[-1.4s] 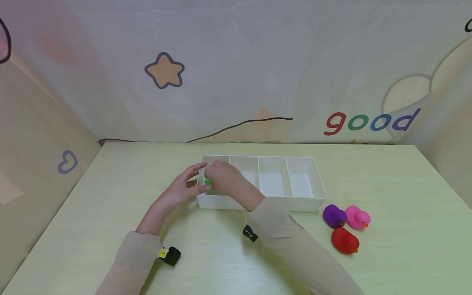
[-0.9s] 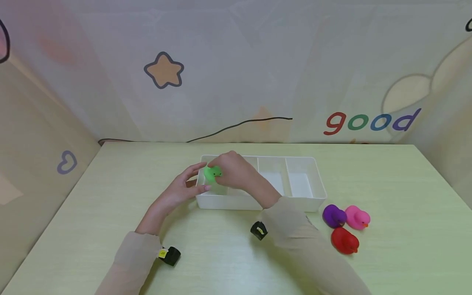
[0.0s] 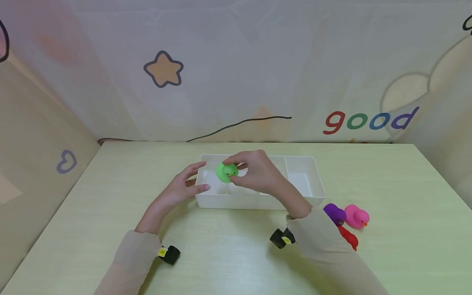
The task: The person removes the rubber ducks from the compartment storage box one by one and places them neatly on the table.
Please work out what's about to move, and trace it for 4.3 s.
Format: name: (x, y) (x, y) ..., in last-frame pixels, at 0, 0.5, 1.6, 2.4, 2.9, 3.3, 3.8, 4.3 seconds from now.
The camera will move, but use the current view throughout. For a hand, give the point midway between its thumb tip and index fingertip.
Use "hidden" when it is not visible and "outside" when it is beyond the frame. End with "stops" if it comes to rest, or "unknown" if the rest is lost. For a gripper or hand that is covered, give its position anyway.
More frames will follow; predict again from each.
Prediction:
green rubber duck: (226, 171) (245, 169) (303, 184) (343, 200) (359, 216) (365, 226) (368, 237) (369, 241)
right hand: (230, 170) (249, 169) (305, 182) (344, 198) (358, 212) (364, 222) (366, 231) (364, 235)

